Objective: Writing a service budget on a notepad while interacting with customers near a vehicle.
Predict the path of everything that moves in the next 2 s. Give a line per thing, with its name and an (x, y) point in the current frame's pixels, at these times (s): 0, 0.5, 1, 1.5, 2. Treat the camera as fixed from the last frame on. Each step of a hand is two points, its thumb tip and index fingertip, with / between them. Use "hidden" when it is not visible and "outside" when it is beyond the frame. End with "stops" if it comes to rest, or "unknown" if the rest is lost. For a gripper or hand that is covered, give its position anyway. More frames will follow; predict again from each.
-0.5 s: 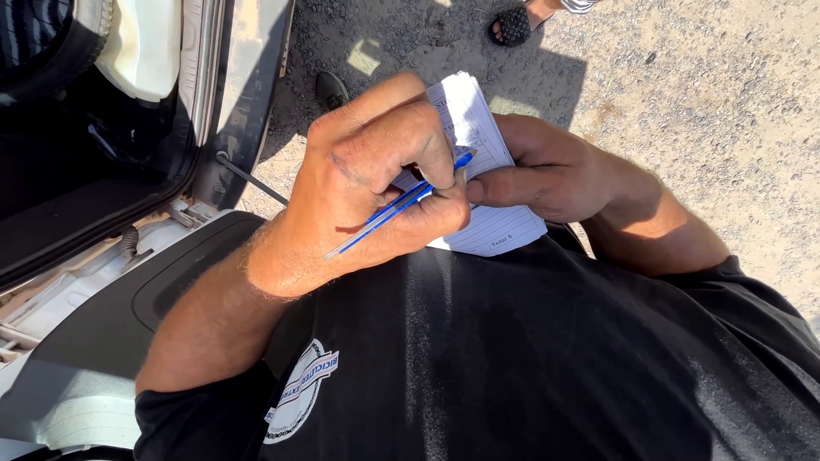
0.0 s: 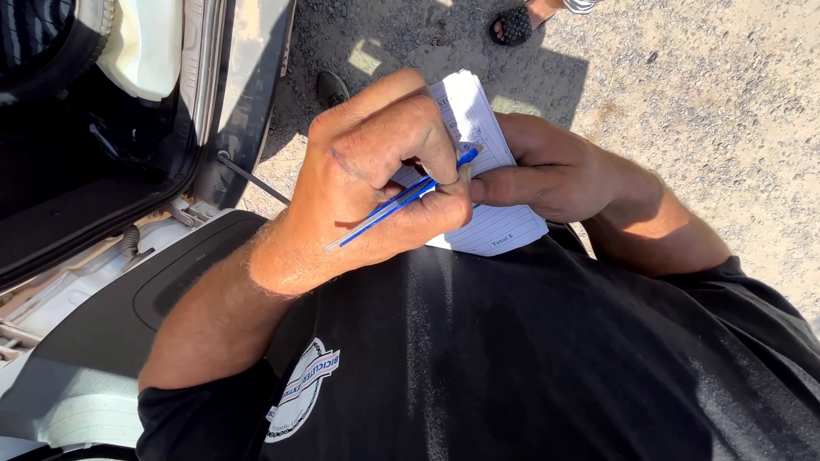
blue ballpoint pen: (405, 199) (403, 197) (195, 165) (244, 141) (133, 66)
white budget notepad: (478, 168) (477, 168) (449, 149) (495, 92) (435, 58)
left hand: (451, 175)/(437, 185) (449, 171)/(436, 183) (302, 114)/(241, 133) (297, 111)/(257, 131) (188, 34)/(140, 57)
right hand: (473, 191)/(462, 188) (471, 191)/(463, 187) (488, 166)/(454, 146) (513, 111)/(486, 83) (451, 82)/(425, 51)

